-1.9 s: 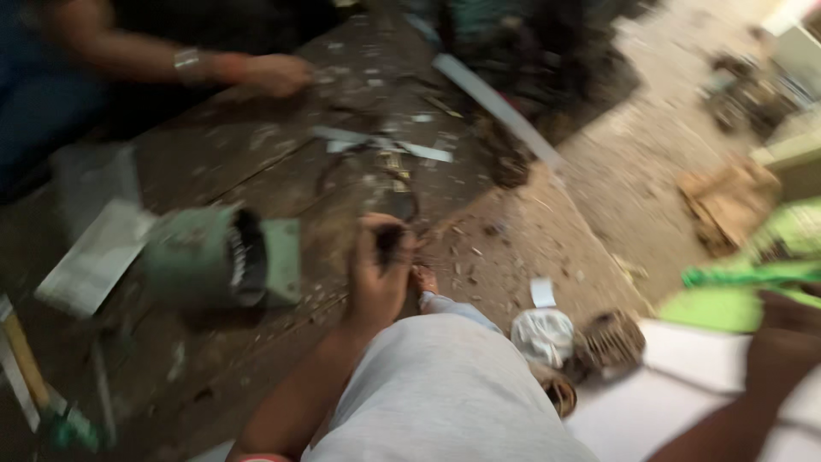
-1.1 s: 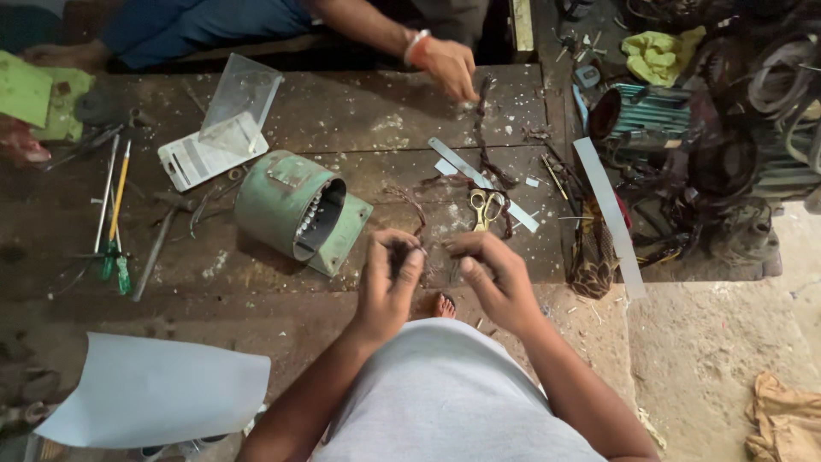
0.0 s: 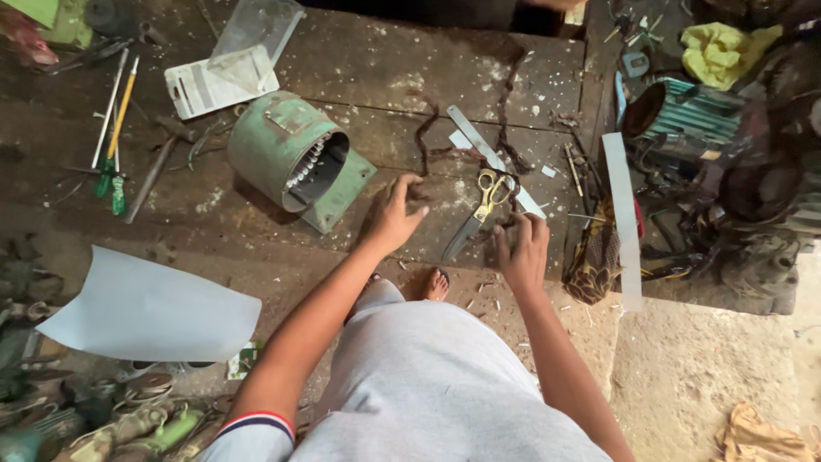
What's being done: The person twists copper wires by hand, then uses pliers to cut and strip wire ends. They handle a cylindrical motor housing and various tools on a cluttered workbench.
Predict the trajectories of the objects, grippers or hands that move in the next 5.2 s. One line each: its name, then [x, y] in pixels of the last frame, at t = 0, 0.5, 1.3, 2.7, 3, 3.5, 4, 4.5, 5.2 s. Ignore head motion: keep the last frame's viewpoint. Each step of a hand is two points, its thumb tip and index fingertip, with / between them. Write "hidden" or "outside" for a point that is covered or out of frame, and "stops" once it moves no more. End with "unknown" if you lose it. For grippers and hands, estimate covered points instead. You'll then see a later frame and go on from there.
green cylindrical motor housing: [294, 154] [294, 154] [314, 165] [308, 156] stops
left hand: [427, 208]/[418, 177] [346, 269]/[334, 238] [331, 116]/[316, 84] [409, 213]/[403, 198] [412, 222]/[405, 201] [413, 221]/[406, 203] [419, 221]/[413, 203] [410, 221]/[403, 203] [400, 209]/[390, 190]
right hand: [498, 224]/[516, 209] [509, 217]/[529, 204] [524, 210]/[538, 216] [527, 210]/[540, 215] [527, 211]/[541, 216] [527, 209]/[542, 215] [529, 211]/[544, 214] [588, 281]/[596, 284] [670, 254]/[730, 274]

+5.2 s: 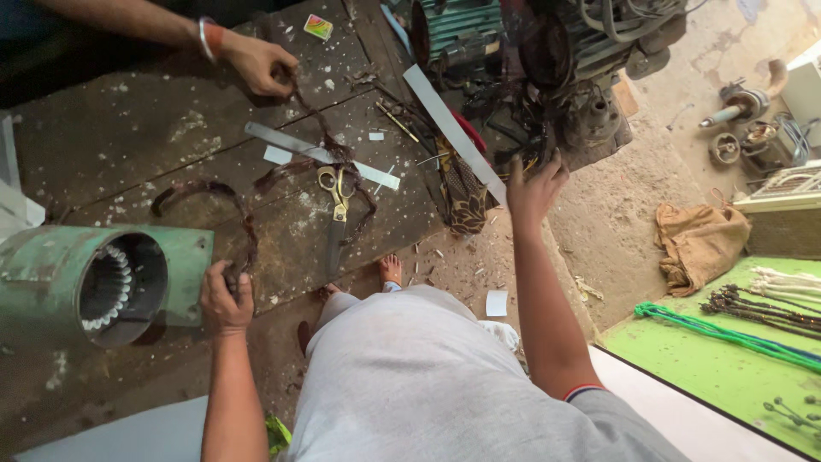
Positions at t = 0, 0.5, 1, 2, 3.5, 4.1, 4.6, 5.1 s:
long white insulation strip: [454, 133] [415, 130] [298, 179] [332, 179] stops
brown patterned cloth: [464, 195] [452, 202] [348, 193] [350, 207] stops
red-handled long metal tool: hidden [454, 144] [454, 144] [454, 144] [453, 151] [457, 159] [460, 166] [460, 166]
scrap wire bundle with yellow leads: [526, 144] [526, 144] [526, 144] [522, 144] [512, 165] stops
left hand: [248, 260]/[228, 247] [241, 258]/[218, 246] [349, 238]/[338, 204] [306, 286]/[289, 261] [294, 304]/[273, 284] [292, 303]/[272, 281] [289, 307]/[266, 287] [335, 236]/[341, 232]
right hand: [511, 150]/[563, 140] [464, 177]/[468, 145] [355, 224]/[354, 180] [460, 158]/[480, 122] [474, 148]/[479, 140] [430, 142]/[432, 125] [392, 120]/[396, 111] [367, 253]/[365, 241]

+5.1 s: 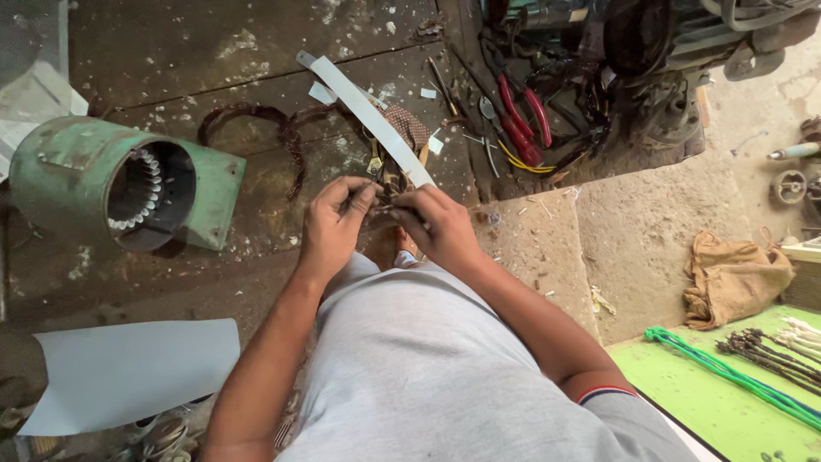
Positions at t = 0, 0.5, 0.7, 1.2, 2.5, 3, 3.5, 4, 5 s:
red-handled pliers: [523, 107] [523, 107] [523, 107] [523, 107] [512, 95] [491, 136] [409, 123] stops
red-handled long metal tool: [520, 141] [520, 141] [520, 141] [520, 141] [508, 124] [473, 135] [417, 162] [438, 182] [438, 182]
dark metal cutting pliers: [485, 135] [485, 135] [485, 135] [485, 135] [485, 135] [485, 135] [485, 135] [479, 131] [461, 129]
scrap wire bundle with yellow leads: [567, 157] [567, 157] [567, 157] [567, 157] [567, 157] [567, 157] [567, 157] [567, 157] [581, 135]
short thin copper wire: [385, 205] [376, 219] [393, 203] [435, 165] [299, 174] [292, 109] hidden hidden hidden
left hand: [371, 191]/[377, 188] [273, 152]/[276, 148] [122, 118]/[137, 114] [419, 167]/[421, 151] [305, 187]/[308, 182] [304, 123]/[305, 115] [282, 86]/[281, 75] [331, 183]/[330, 169] [293, 240]/[291, 229]
right hand: [399, 215]/[400, 203] [400, 232]/[412, 245] [429, 217]/[428, 230] [449, 180]/[437, 194] [511, 129]/[525, 114] [480, 172]/[490, 169] [414, 179]/[426, 149] [488, 170]/[501, 143] [562, 125]/[608, 128]

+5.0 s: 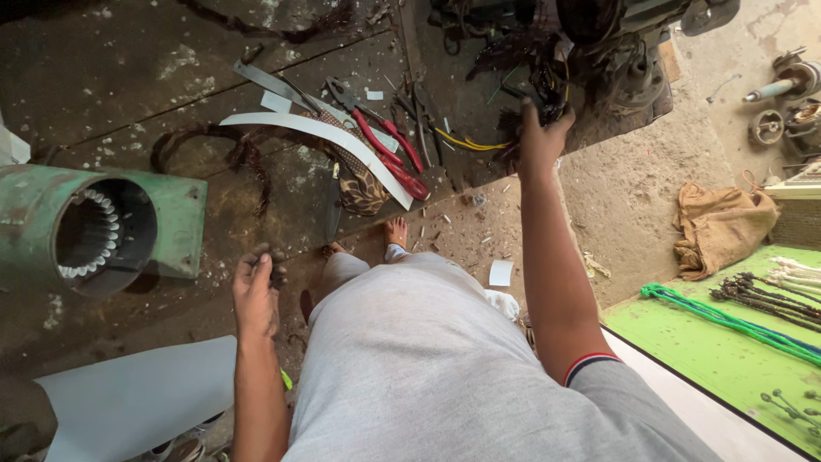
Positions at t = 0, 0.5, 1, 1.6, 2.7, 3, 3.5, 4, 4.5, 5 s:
scrap wire bundle with yellow leads: [545, 109] [541, 103] [542, 116] [532, 129] stops
short thin copper wire: hidden hidden hidden [439, 172] [379, 213] [357, 250] [300, 256] [312, 202] [275, 285] [244, 240]
left hand: [267, 256]/[264, 245] [268, 256]/[267, 244] [265, 268]/[262, 257] [401, 193]/[389, 161] [336, 224]/[337, 202] [308, 234]/[306, 208] [263, 256]/[289, 279] [169, 230]/[107, 198] [239, 312]/[230, 302] [80, 278]/[83, 276]
right hand: [526, 100]/[573, 97] [504, 81]/[523, 62] [510, 79]/[521, 77] [465, 175]/[456, 171] [425, 204]/[433, 235] [368, 244]/[372, 250] [318, 264]/[327, 256] [345, 214]/[345, 231] [305, 291]/[293, 300] [414, 354]/[430, 373]

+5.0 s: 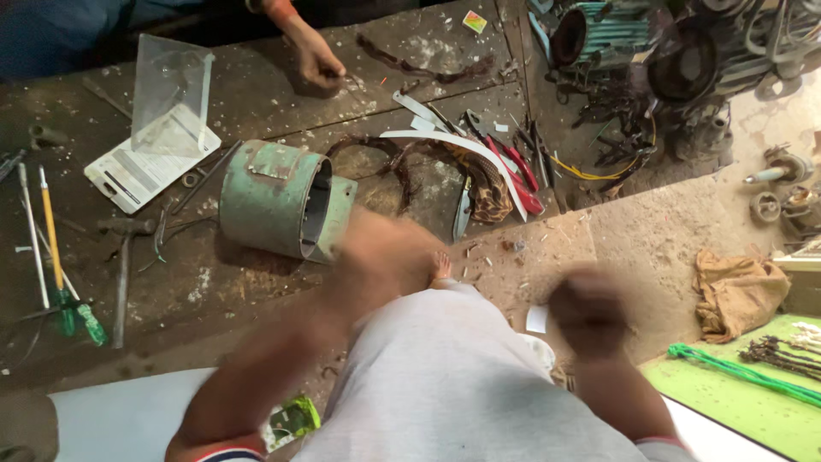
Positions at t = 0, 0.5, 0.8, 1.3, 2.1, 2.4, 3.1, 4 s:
dark metal cutting pliers: [535, 150] [535, 150] [532, 138] [478, 126] [507, 123] [519, 147] [545, 134] [545, 134]
short thin copper wire: [470, 208] [447, 175] [480, 163] [471, 118] hidden hidden hidden hidden
left hand: [389, 211]/[392, 210] [436, 177]/[438, 185] [469, 166]/[471, 166] [467, 141]/[461, 122] [330, 287]/[319, 278] [283, 290]/[262, 284] [199, 163]/[196, 163] [206, 166]/[205, 172]
right hand: [636, 288]/[629, 316] [577, 174]/[560, 208] [533, 156]/[533, 145] [491, 128]/[479, 129] [491, 123]/[488, 116] [510, 158]/[511, 156] [517, 157]/[519, 155] [521, 154]/[526, 155]

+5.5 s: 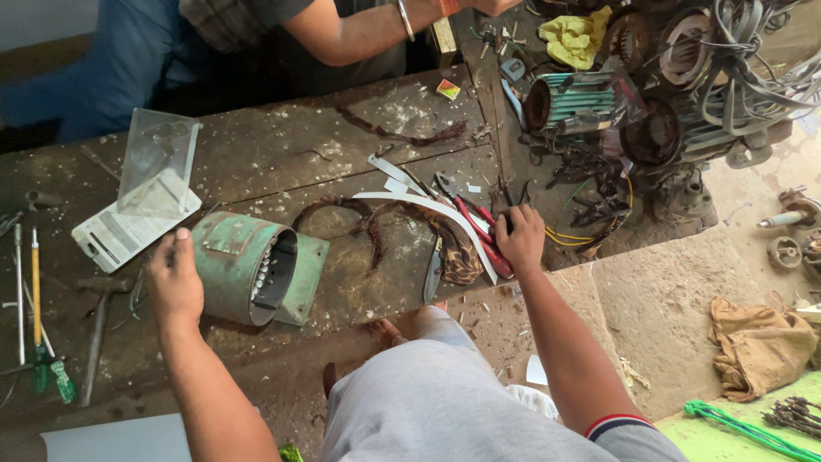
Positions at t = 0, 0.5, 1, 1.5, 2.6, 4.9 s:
left hand: [183, 232]/[188, 234] [183, 232]/[189, 239] [183, 230]/[181, 230] [184, 234]/[189, 240] [190, 226]/[196, 231] [493, 367]/[500, 342]

